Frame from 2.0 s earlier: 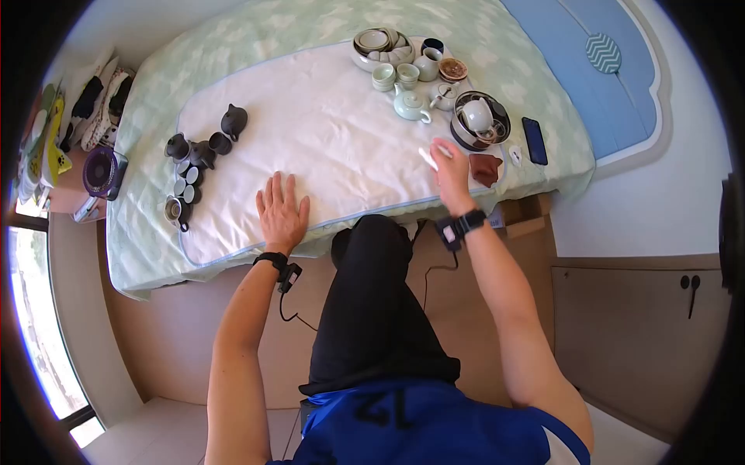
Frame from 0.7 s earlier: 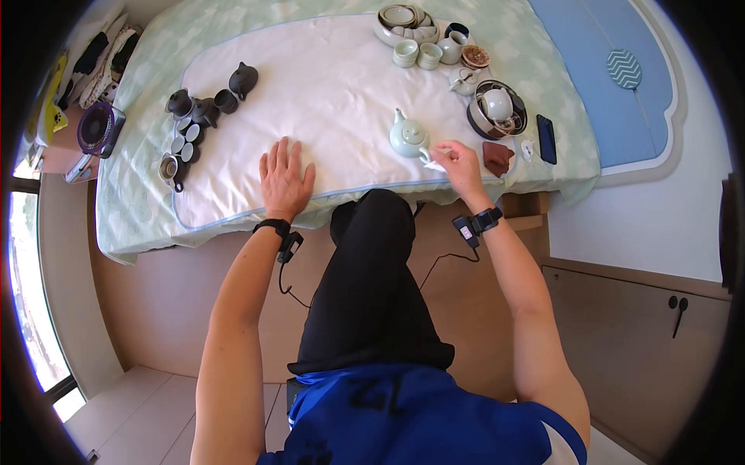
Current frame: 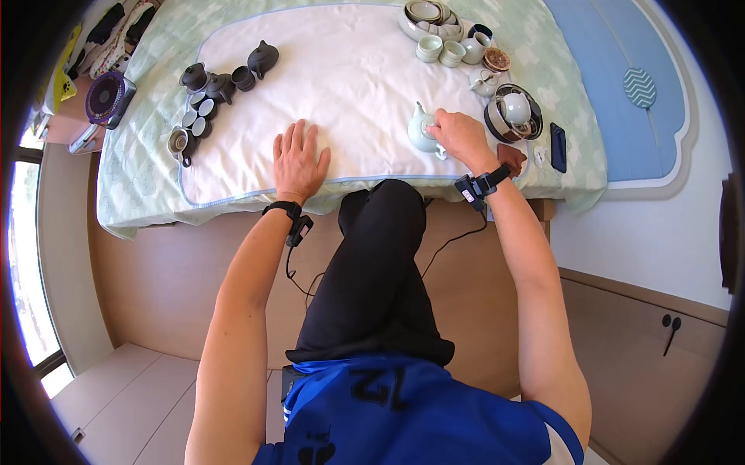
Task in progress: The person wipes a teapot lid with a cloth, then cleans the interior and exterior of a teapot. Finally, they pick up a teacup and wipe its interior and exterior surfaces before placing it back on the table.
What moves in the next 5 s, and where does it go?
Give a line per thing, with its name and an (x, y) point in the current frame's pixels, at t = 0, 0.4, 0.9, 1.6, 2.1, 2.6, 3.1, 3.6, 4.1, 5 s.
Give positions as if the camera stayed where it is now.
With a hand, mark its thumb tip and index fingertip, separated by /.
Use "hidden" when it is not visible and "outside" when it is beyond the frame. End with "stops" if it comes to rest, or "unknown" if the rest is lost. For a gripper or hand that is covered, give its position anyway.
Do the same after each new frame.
pale green teapot lid: (428, 127) (435, 125) (417, 254) (404, 256) (419, 311) (418, 312) (420, 311) (412, 302) stops
small white wiping cloth: (448, 150) (446, 143) (426, 270) (438, 250) (421, 270) (424, 281) (422, 278) (412, 277) (428, 268) (417, 298)
left hand: (325, 150)/(313, 126) (325, 149)/(312, 126) (359, 222)/(375, 195) (379, 235)/(394, 235) (403, 274)/(423, 265) (402, 278)/(413, 272) (406, 288)/(410, 279) (405, 284)/(408, 281) (394, 271)/(415, 265) (412, 305)/(420, 259)
right hand: (429, 129)/(443, 129) (441, 123)/(447, 130) (416, 229)/(406, 245) (436, 258)/(434, 231) (428, 274)/(419, 263) (429, 289)/(426, 278) (428, 283)/(423, 271) (419, 282)/(416, 271) (425, 267)/(421, 251) (420, 301)/(413, 287)

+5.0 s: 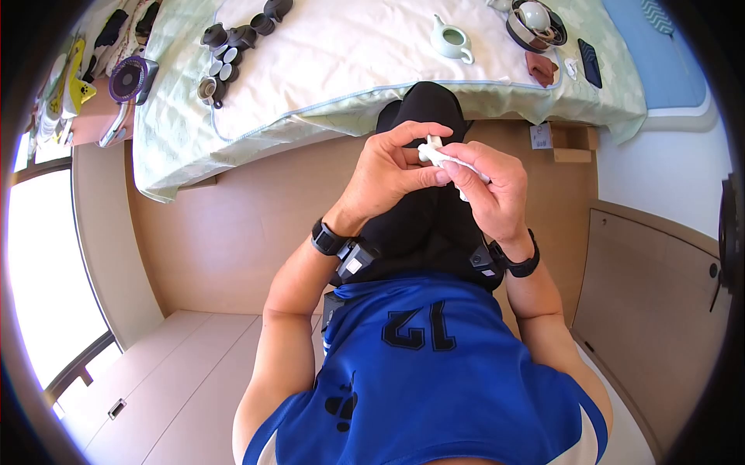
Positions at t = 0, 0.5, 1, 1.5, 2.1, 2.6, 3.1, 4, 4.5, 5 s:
pale green teapot lid: (432, 146) (431, 154) (431, 154) (433, 149) (429, 121) (445, 159) (441, 135) (446, 145) (447, 156) (434, 157)
small white wiping cloth: (448, 162) (442, 160) (455, 163) (455, 149) (450, 160) (468, 146) (444, 171) (472, 154) (470, 155) (451, 150)
left hand: (445, 176)/(449, 128) (442, 172)/(443, 134) (417, 139)/(438, 138) (412, 131)/(438, 134) (414, 127)/(420, 132) (443, 165)/(445, 161) (428, 136)/(436, 140) (430, 143)/(440, 145) (435, 148)/(449, 152) (424, 142)/(442, 146)
right hand: (453, 164)/(443, 149) (453, 168)/(445, 150) (459, 166)/(453, 152) (457, 150)/(452, 136) (446, 156)/(445, 146) (465, 143)/(459, 136) (441, 172)/(440, 160) (474, 138)/(462, 132) (466, 149)/(454, 142) (451, 153)/(448, 138)

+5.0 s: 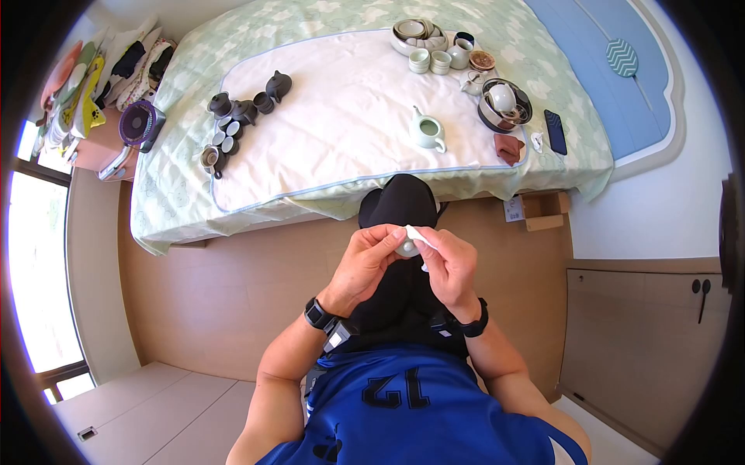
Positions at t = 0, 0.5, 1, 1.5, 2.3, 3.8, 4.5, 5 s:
pale green teapot lid: (406, 244) (407, 230) (413, 236) (416, 228) (404, 226) (402, 233) stops
small white wiping cloth: (419, 238) (426, 232) (429, 233) (435, 236) (419, 238) (419, 236) (428, 233) (427, 238)
left hand: (397, 231)/(412, 235) (398, 233)/(407, 226) (397, 231)/(407, 230) (406, 231)/(413, 228) (392, 220)/(408, 206) (405, 232)/(412, 219) (389, 216)/(414, 207) (393, 221)/(410, 209)
right hand: (420, 241)/(417, 228) (427, 230)/(422, 215) (432, 227)/(430, 214) (443, 230)/(437, 220) (419, 241)/(419, 232) (422, 240)/(420, 231) (426, 234)/(425, 222) (423, 239)/(423, 228)

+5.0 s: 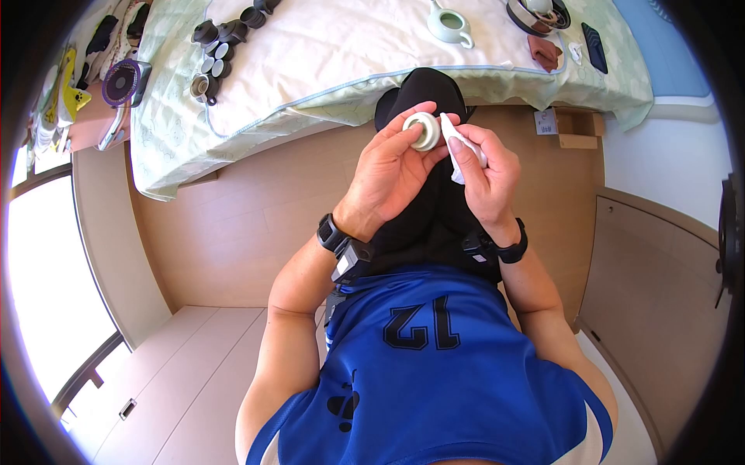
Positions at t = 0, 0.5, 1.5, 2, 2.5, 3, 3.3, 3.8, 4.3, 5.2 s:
pale green ceramic teapot: (447, 26) (447, 26) (447, 26) (447, 26) (447, 26) (447, 26) (447, 26) (443, 18) (416, 10) (378, 143)
pale green teapot lid: (421, 131) (418, 129) (435, 139) (439, 139) (425, 129) (412, 112) (356, 66) (334, 47) stops
small white wiping cloth: (459, 142) (433, 153) (463, 132) (459, 130) (440, 140) (448, 124) (483, 83) (471, 55) (460, 55) (409, 151)
left hand: (414, 120)/(434, 106) (414, 130)/(421, 121) (429, 135)/(436, 119) (427, 126)/(449, 116) (408, 118)/(441, 109) (389, 98)/(426, 93) (340, 63)/(357, 59) (329, 45)/(330, 40) (372, 46)/(366, 32) (407, 189)/(410, 75)
right hand: (453, 142)/(453, 129) (436, 160)/(432, 147) (458, 127)/(455, 118) (456, 131)/(455, 118) (442, 150)/(440, 137) (447, 126)/(444, 116) (482, 74)/(478, 70) (467, 46)/(466, 41) (457, 40)/(447, 44) (424, 152)/(403, 143)

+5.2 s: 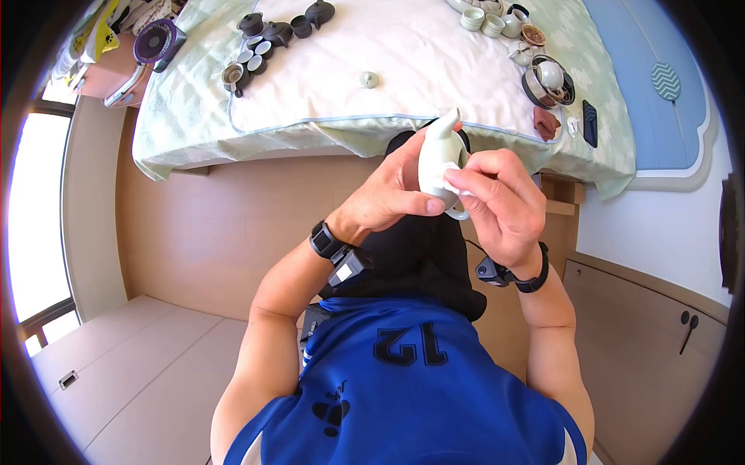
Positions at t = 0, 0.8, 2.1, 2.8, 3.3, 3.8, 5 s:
pale green ceramic teapot: (443, 166) (422, 174) (435, 172) (435, 171) (435, 179) (440, 183) (430, 162)
small white wiping cloth: (454, 180) (460, 151) (445, 175) (452, 204) (454, 197) (456, 190) (446, 179)
left hand: (446, 209)/(454, 123) (390, 124)/(459, 149) (423, 130)/(459, 148) (435, 143)/(452, 144) (435, 147)/(456, 163) (440, 148)/(465, 169) (435, 157)/(442, 132)
right hand: (462, 184)/(455, 172) (468, 152)/(460, 143) (461, 196)/(459, 178) (449, 195)/(436, 189) (457, 203)/(446, 190) (460, 204)/(458, 195) (440, 187)/(430, 185)

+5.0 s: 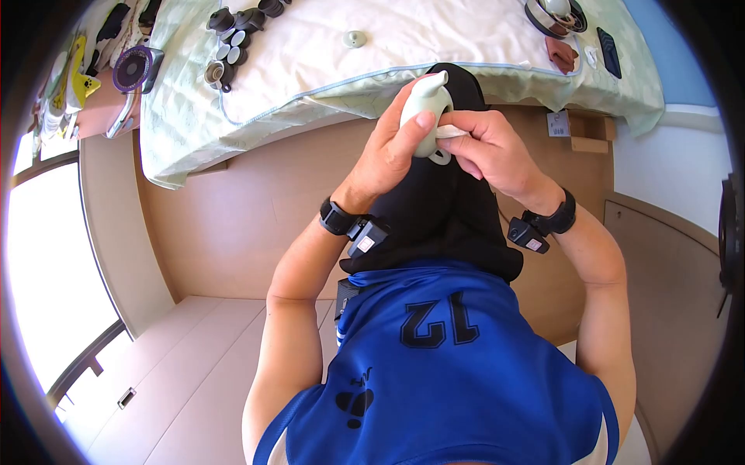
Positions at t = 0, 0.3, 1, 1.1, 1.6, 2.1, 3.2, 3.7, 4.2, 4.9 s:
pale green ceramic teapot: (426, 116) (425, 121) (427, 123) (425, 121) (429, 122) (436, 112) (423, 124) (430, 136) (443, 140) (440, 133)
small white wiping cloth: (449, 133) (454, 135) (444, 140) (445, 132) (444, 138) (468, 120) (477, 105) (449, 119) (467, 107) (492, 125)
left hand: (427, 111)/(437, 79) (391, 128)/(429, 72) (423, 110)/(441, 113) (428, 119)/(431, 94) (410, 87)/(448, 99) (436, 133)/(425, 65) (374, 89)/(447, 99) (391, 93)/(449, 113) (410, 97)/(466, 125) (399, 95)/(455, 97)
right hand: (443, 143)/(431, 143) (430, 151)/(420, 141) (443, 148)/(429, 153) (444, 140)/(425, 143) (437, 143)/(419, 144) (460, 122)/(438, 114) (490, 121)/(470, 95) (458, 129)/(439, 111) (459, 113)/(450, 96) (483, 119)/(480, 103)

